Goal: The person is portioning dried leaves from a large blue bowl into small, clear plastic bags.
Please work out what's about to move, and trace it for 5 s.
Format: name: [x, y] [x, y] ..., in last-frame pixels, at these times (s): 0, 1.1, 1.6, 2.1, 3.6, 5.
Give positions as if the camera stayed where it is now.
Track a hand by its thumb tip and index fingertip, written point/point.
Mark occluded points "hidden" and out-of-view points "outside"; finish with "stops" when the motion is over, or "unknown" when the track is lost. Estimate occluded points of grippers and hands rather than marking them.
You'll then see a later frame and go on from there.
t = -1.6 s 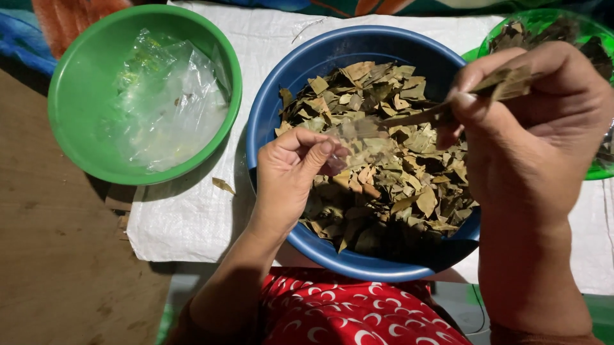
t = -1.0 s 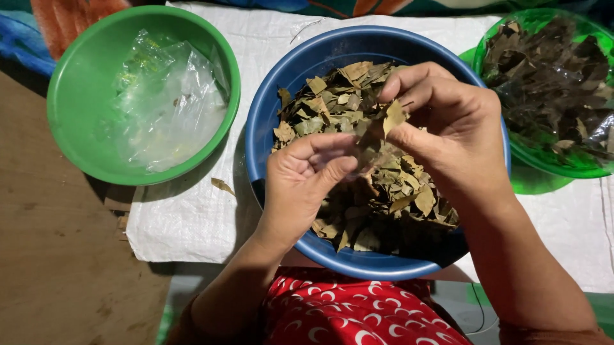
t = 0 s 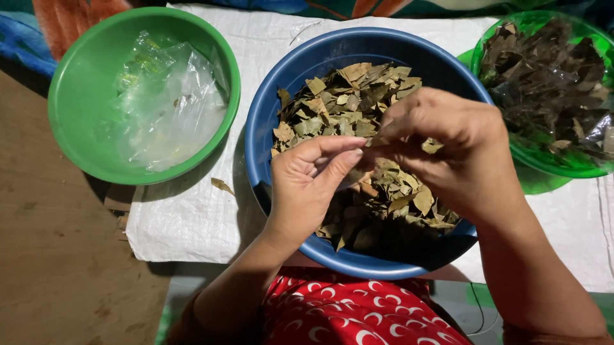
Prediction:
small clear plastic bag: [363, 159] [362, 155] [365, 158] [370, 156] [374, 155] [331, 161]
bunch of dried leaves: [393, 149] [384, 154] [379, 160] [382, 148] hidden hidden
left hand: [357, 156]/[363, 141] [357, 148]/[366, 138] [356, 150]/[367, 147] [358, 151]/[368, 142] [366, 158]/[374, 149] [314, 160]/[320, 157]
right hand: [368, 156]/[375, 145] [350, 154]/[361, 153] [377, 174]/[361, 162] [391, 154]/[392, 149] [369, 163]/[378, 177] [449, 188]/[458, 162]

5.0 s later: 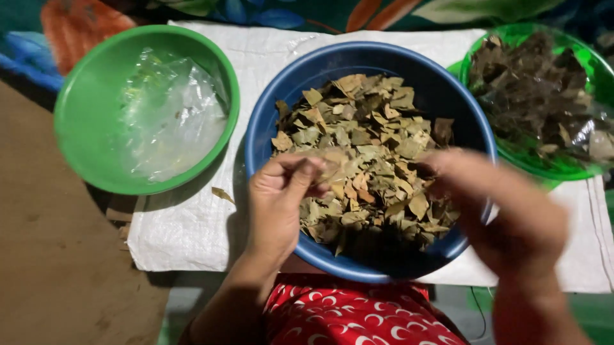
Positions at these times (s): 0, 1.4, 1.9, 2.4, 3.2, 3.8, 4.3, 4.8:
small clear plastic bag: [328, 168] [359, 167] [356, 160] [368, 156] [356, 168] [361, 163] [357, 167] [356, 168]
bunch of dried leaves: hidden [389, 138] [381, 155] [419, 138] [389, 157] [387, 155] [370, 162] [356, 170]
left hand: [311, 167]/[317, 164] [344, 163]/[343, 159] [344, 159]/[346, 156] [353, 160]/[353, 155] [346, 159]/[353, 147] [360, 167]/[353, 147] [372, 176]/[366, 147] [378, 183]/[358, 127]
right hand: [441, 191]/[448, 165] [406, 143]/[415, 139] [373, 171]/[375, 143] [426, 139]/[439, 133] [389, 171]/[387, 167] [394, 161]/[394, 157] [383, 172]/[392, 162] [380, 174]/[381, 168]

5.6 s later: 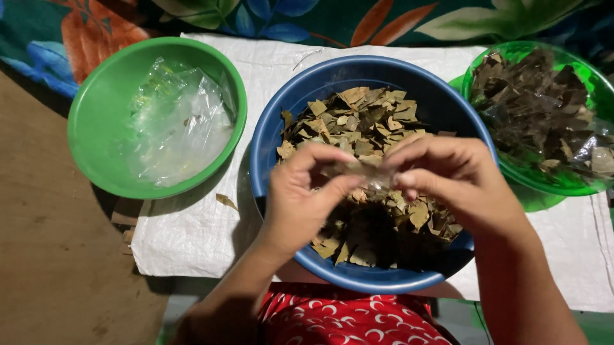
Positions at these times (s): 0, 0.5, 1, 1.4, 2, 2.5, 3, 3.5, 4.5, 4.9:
small clear plastic bag: [366, 177] [330, 150] [350, 154] [346, 151] [352, 142] [351, 137] [352, 149] [354, 159] [363, 164] [358, 168]
few dried leaf pieces: hidden hidden [419, 139] [411, 148] [417, 129] [461, 110] [387, 141] [359, 139] [367, 158] hidden
left hand: [361, 178]/[354, 166] [319, 153]/[320, 129] [337, 152]/[333, 133] [331, 151]/[326, 146] [335, 145]/[339, 141] [335, 148]/[327, 136] [340, 156]/[336, 146] [356, 164]/[351, 142] [354, 163]/[354, 153] [350, 160]/[351, 146]
right hand: [395, 180]/[383, 169] [348, 194]/[347, 199] [419, 156]/[413, 131] [402, 157]/[400, 157] [418, 141]/[420, 128] [439, 114]/[453, 105] [386, 147]/[389, 138] [371, 139]/[381, 142] [376, 158]/[356, 168] [373, 140]/[391, 120]

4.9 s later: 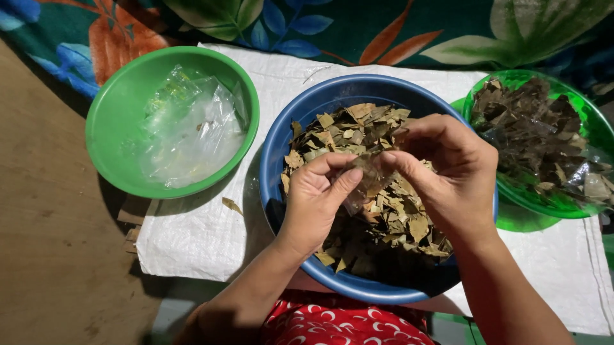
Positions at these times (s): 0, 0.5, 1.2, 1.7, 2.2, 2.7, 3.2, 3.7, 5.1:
small clear plastic bag: [366, 180] [370, 169] [371, 194] [365, 199] [369, 160] [346, 160] [349, 164] [358, 170] [366, 192]
left hand: [359, 173]/[360, 160] [359, 170]/[362, 155] [367, 186]/[378, 171] [366, 180]/[372, 185] [369, 188]/[359, 143] [333, 161]/[337, 151] [344, 172]/[342, 156] [350, 181]/[348, 164] [361, 184]/[371, 184]
right hand: [382, 155]/[400, 138] [382, 158]/[387, 156] [363, 209]/[358, 193] [346, 210]/[355, 185] [378, 174]/[379, 165] [374, 205]/[352, 197] [425, 176]/[425, 159] [405, 174]/[385, 154] [364, 205]/[364, 196]

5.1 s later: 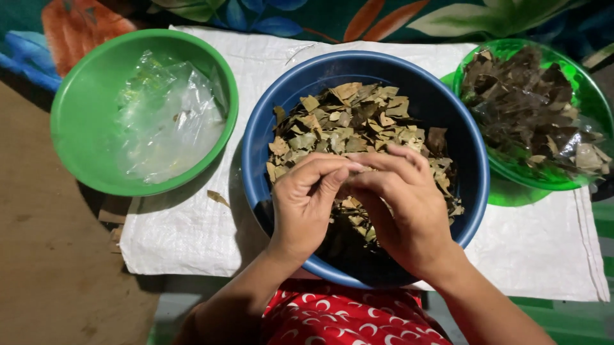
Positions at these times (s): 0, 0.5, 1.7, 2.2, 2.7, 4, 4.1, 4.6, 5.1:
small clear plastic bag: hidden hidden [531, 141] [537, 169] hidden [495, 225] stops
small clear plastic bag: hidden hidden hidden hidden hidden hidden hidden [140, 111] [124, 109]
clear plastic packet with yellow print: [144, 81] [144, 81] [144, 81] [144, 81] [144, 81] [144, 81] [144, 81] [137, 86] [135, 67]
left hand: [347, 169]/[358, 168] [368, 191]/[351, 142] [317, 214]/[315, 197] [318, 215]/[316, 200] [321, 214]/[322, 198] [160, 69]/[164, 60] [134, 63]/[143, 59] [131, 109]/[139, 110] [131, 102]/[113, 105]
right hand: [352, 190]/[351, 181] [402, 190]/[390, 184] [529, 154]/[528, 157] [543, 182]/[541, 185] [533, 189]/[508, 167] [385, 196]/[386, 187] [382, 196]/[383, 190] [373, 204]/[372, 196] [372, 206]/[375, 199]

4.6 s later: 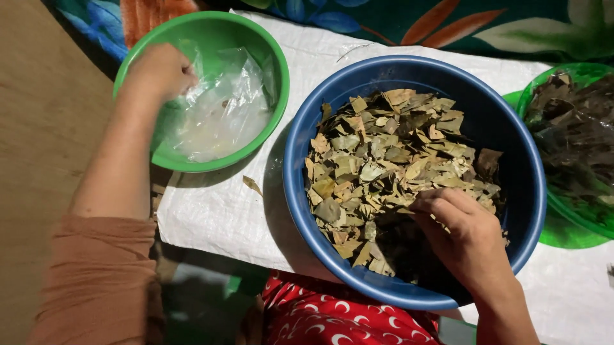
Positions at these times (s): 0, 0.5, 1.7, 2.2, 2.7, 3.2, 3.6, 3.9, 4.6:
small clear plastic bag: [195, 88] [180, 84] [442, 164] [433, 141] [463, 131] [460, 144] [461, 142] [452, 143] [441, 147]
small stack of brown dried leaves: hidden hidden [444, 191] [479, 174] [528, 109] [496, 120] [511, 111] [499, 116] [475, 141]
clear plastic packet with yellow print: [196, 63] [197, 45] [223, 51] stops
left hand: [187, 85]/[193, 87] [188, 78]/[171, 79] [426, 171]/[433, 157] [420, 143]/[419, 142] [440, 136]/[436, 133] [437, 145]/[438, 136] [434, 148]/[439, 139] [436, 144]/[437, 136] [432, 139]/[434, 139]
right hand: [414, 216]/[415, 208] [413, 218]/[417, 211] [425, 196]/[427, 188] [494, 181]/[489, 168] [532, 121]/[576, 66] [491, 116]/[530, 116] [508, 110]/[538, 107] [500, 112]/[528, 108] [483, 135]/[468, 139]

